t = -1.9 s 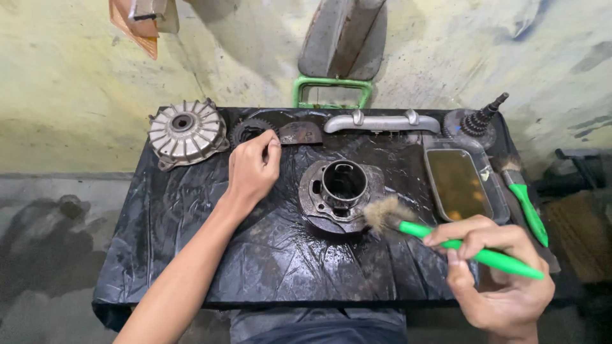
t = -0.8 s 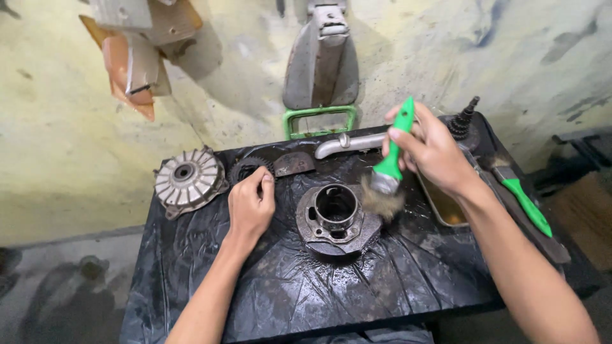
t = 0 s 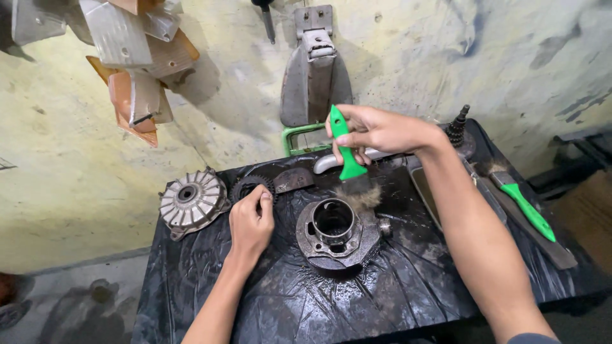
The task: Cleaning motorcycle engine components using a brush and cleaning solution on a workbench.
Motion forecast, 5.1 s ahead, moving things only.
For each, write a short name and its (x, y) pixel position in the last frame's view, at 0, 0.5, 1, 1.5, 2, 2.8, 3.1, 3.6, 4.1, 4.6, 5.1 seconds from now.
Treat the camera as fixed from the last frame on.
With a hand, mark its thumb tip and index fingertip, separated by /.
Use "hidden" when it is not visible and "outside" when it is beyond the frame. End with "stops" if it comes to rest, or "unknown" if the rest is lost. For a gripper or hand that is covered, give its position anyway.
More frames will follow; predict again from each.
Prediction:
green-handled paintbrush: (349, 162) (322, 162) (309, 227) (316, 226) (368, 215) (374, 191) (372, 170) (372, 179) (342, 153) (299, 212) (372, 208)
right hand: (338, 140)/(324, 132) (313, 144)/(306, 134) (313, 231)/(312, 227) (317, 220)/(328, 212) (360, 208)/(362, 203) (361, 181)/(354, 183) (353, 157)/(354, 158) (358, 163)/(355, 166) (334, 138)/(331, 132) (298, 209)/(290, 206) (371, 193)/(365, 200)

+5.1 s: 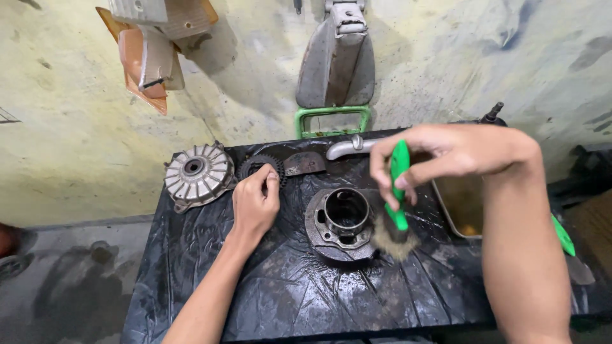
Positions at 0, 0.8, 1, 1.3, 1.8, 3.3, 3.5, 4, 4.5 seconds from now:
green-handled paintbrush: (397, 203) (392, 166) (385, 150) (394, 150) (394, 157) (389, 151) (384, 136) (389, 149) (392, 150)
left hand: (272, 176)/(272, 187) (272, 177)/(274, 188) (272, 176)/(274, 188) (274, 176)/(275, 188) (275, 176)/(276, 189) (261, 169)/(258, 184) (262, 171)/(262, 186) (279, 181)/(277, 201) (276, 182)/(275, 200)
right hand: (398, 187)/(390, 194) (373, 140)/(377, 145) (374, 122)/(375, 130) (381, 119)/(386, 132) (378, 126)/(377, 131) (377, 126)/(372, 114) (373, 112)/(379, 106) (377, 124)/(378, 118) (378, 123)/(380, 118)

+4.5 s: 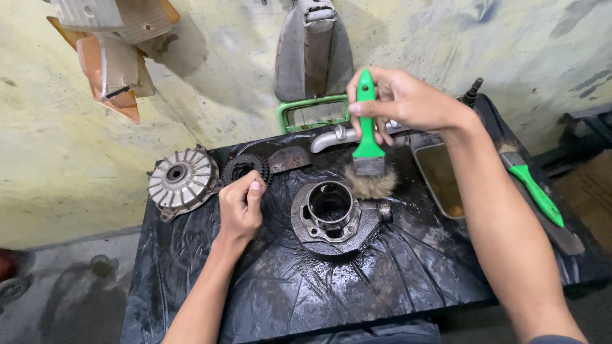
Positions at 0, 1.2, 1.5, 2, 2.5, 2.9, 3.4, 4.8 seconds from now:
green-handled paintbrush: (368, 138) (366, 136) (366, 137) (366, 146) (362, 140) (356, 128) (305, 152) (391, 271)
right hand: (351, 111)/(352, 106) (351, 108)/(350, 103) (352, 107)/(350, 102) (351, 119)/(347, 111) (343, 117)/(345, 107) (346, 102)/(346, 91) (293, 147)/(293, 135) (411, 280)/(406, 275)

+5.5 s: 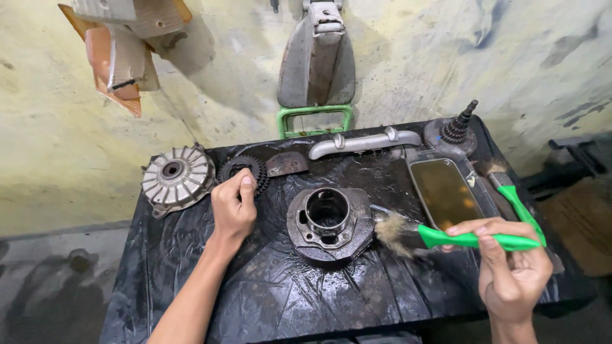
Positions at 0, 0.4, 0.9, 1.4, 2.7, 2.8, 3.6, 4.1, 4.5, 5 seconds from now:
green-handled paintbrush: (451, 239) (427, 233) (410, 189) (407, 177) (375, 141) (376, 150) (385, 163) (385, 155) (393, 162) (404, 221)
right hand: (486, 237)/(486, 236) (451, 214)/(453, 212) (431, 167)/(434, 166) (426, 143)/(431, 142) (387, 102)/(390, 102) (381, 109)/(381, 109) (370, 123)/(370, 122) (389, 109)/(389, 106) (401, 115)/(402, 109) (425, 194)/(429, 180)

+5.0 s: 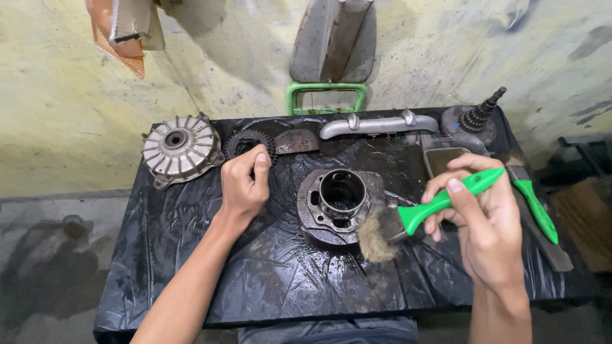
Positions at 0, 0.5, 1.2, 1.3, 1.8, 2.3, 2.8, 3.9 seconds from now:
green-handled paintbrush: (426, 210) (444, 214) (424, 240) (435, 223) (459, 222) (453, 244) (416, 251) (446, 265)
right hand: (453, 183)/(457, 169) (480, 195)/(496, 192) (456, 227)/(473, 222) (473, 207)/(491, 205) (500, 209)/(518, 210) (497, 239)/(514, 256) (448, 243)/(472, 244) (481, 264)/(510, 276)

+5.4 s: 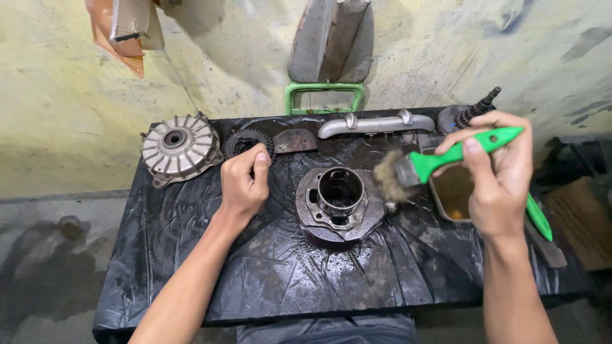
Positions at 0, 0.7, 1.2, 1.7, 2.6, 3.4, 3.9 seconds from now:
green-handled paintbrush: (442, 160) (410, 155) (403, 120) (404, 130) (388, 127) (391, 140) (384, 118)
right hand: (470, 139)/(480, 125) (426, 125)/(422, 114) (425, 88)/(424, 74) (427, 90)/(420, 72) (389, 96)/(385, 82) (387, 114)/(374, 98) (385, 92)/(382, 74)

